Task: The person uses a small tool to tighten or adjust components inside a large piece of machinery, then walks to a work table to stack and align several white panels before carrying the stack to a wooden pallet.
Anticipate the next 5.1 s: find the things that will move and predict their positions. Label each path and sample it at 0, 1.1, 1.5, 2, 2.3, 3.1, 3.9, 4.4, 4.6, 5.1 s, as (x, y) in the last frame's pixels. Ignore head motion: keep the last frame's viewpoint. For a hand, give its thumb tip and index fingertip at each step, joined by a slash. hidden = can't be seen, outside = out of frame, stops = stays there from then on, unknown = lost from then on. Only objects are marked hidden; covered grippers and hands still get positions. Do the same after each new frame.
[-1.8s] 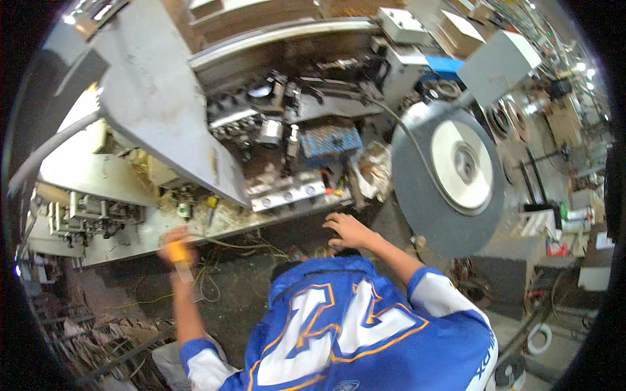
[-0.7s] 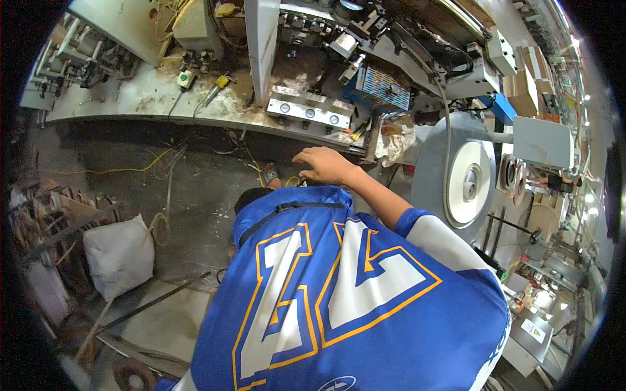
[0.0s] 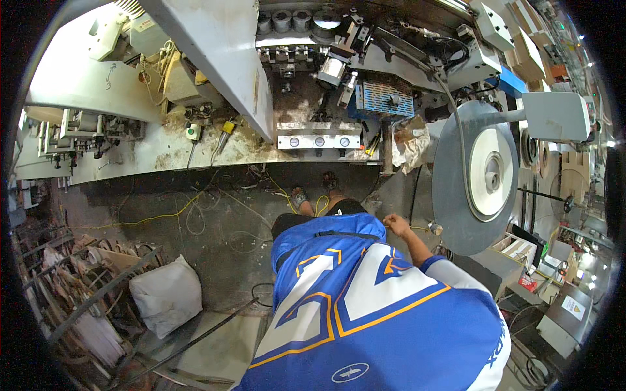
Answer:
yellow air blow gun with hose: hidden (258, 278) (278, 204) hidden hidden (399, 180) (302, 188) (303, 201) (326, 194) (284, 197)
left hand: (278, 311)/(275, 309) (258, 279)/(253, 273) (265, 206)/(266, 197) (251, 279)/(249, 273) (226, 263)/(223, 258) (408, 168)/(409, 167) (298, 183)/(294, 182) (296, 195)/(292, 197) (317, 187)/(314, 188) (276, 194)/(274, 196)
right hand: (383, 219)/(384, 219) (383, 211)/(383, 213) (378, 191)/(379, 192) (385, 218)/(383, 220) (369, 238)/(365, 238) (342, 238)/(336, 235) (362, 241)/(358, 240) (374, 235)/(371, 234) (373, 220)/(370, 219) (374, 224)/(370, 230)

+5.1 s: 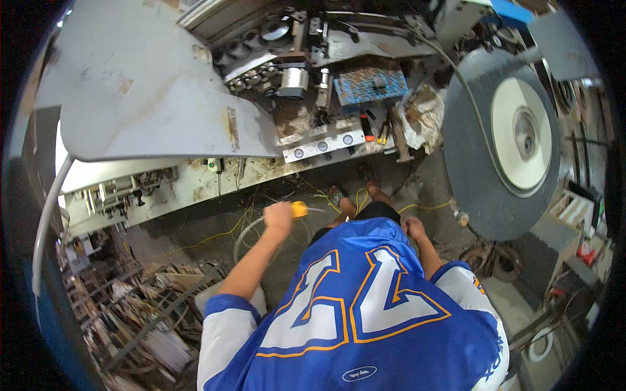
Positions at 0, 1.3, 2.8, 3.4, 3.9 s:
yellow air blow gun with hose: (297, 209) (47, 200) (65, 165) (65, 165) hidden
left hand: (288, 209)/(287, 211) (49, 198)/(52, 178) (264, 283)/(267, 280) (219, 290)/(223, 287) (166, 273)/(168, 270)
right hand: (406, 215)/(403, 221) (408, 175)/(407, 177) (309, 192)/(314, 189) (277, 220)/(282, 213) (154, 242)/(157, 238)

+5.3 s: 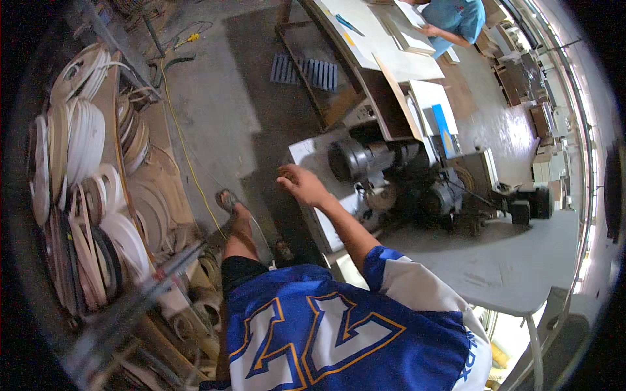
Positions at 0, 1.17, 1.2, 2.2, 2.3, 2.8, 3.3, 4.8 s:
left hand: (230, 283)/(233, 287) (162, 96)/(167, 102) (163, 93)/(167, 99) outside outside outside outside (421, 17)/(420, 18)
right hand: (280, 179)/(283, 170) (254, 62)/(258, 70) (253, 51)/(257, 58) outside outside outside outside outside

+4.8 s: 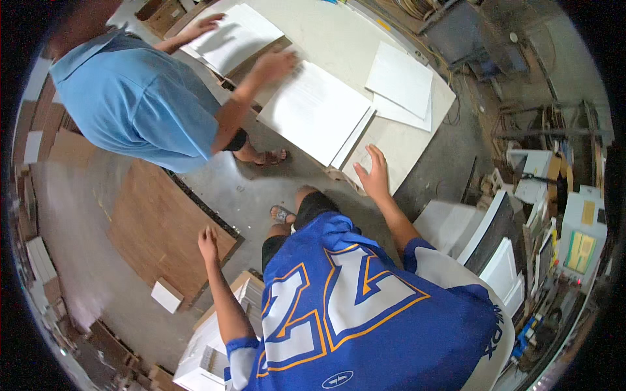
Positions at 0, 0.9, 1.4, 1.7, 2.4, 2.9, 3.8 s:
stack of white panels: (315, 112) (314, 117) (299, 133) (311, 143) (390, 208) (435, 250) (470, 273)
left hand: (209, 225)/(213, 227) (280, 126)/(265, 111) (211, 80)/(224, 81) (282, 128)/(281, 120) (362, 194)/(349, 185) (425, 227)/(418, 217) (460, 262)/(451, 260)
right hand: (354, 165)/(366, 147) (324, 142)/(339, 155) (313, 159)/(313, 174) (318, 176)/(319, 195) (393, 232)/(383, 238) (422, 275)/(406, 271) (456, 286)/(442, 281)

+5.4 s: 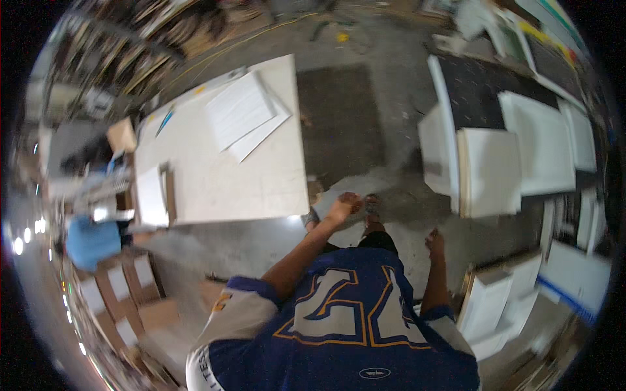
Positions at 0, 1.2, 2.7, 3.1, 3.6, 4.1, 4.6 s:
white square panel: (240, 109) (240, 109) (240, 146) (221, 169) (211, 170) (208, 163) (220, 114)
white square panel: (262, 135) (262, 135) (266, 115) (252, 147) (208, 198) (214, 184) (210, 180)
left hand: (358, 192)/(361, 193) (234, 284)/(234, 283) (233, 170)/(230, 171) (200, 178)/(205, 180) (194, 174)/(208, 178) (194, 165)/(202, 170) (195, 188)/(203, 187)
right hand: (432, 230)/(431, 228) (239, 165)/(238, 145) (271, 151)/(294, 142) (248, 177)/(272, 176) (230, 205)/(219, 177) (215, 185)/(214, 162) (243, 132)/(241, 114)

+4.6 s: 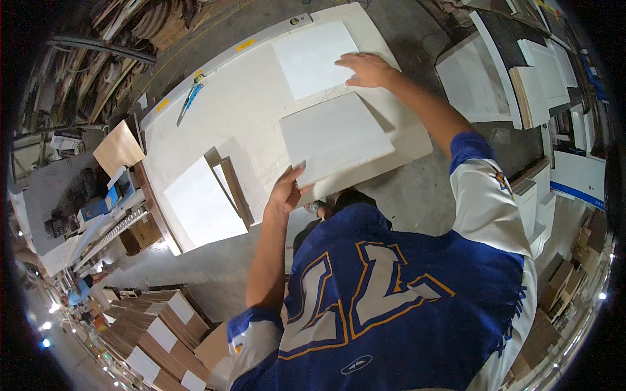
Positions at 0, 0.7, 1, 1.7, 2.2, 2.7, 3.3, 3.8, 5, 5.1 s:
white square panel: (316, 59) (319, 49) (319, 49) (319, 49) (330, 46) (332, 66) (332, 104) (315, 116) (308, 113) (312, 101)
white square panel: (335, 139) (312, 123) (317, 126) (325, 130) (342, 144) (359, 148) (348, 163) (341, 171) (314, 121) (316, 109)
left hand: (302, 161)/(304, 158) (286, 161)/(284, 165) (286, 153)/(282, 151) (285, 165)/(289, 158) (313, 83)/(297, 56) (326, 106)/(316, 70) (326, 94)/(301, 71) (297, 83)/(286, 93) (291, 145)/(279, 144) (291, 127)/(283, 129)
right hand: (349, 78)/(339, 58) (366, 78)/(353, 81) (373, 85)/(357, 92) (356, 110)/(368, 84) (358, 150)/(356, 146) (357, 173)/(356, 167) (365, 188)/(360, 177) (369, 182)/(360, 159) (341, 116)/(347, 101) (342, 103)/(351, 93)

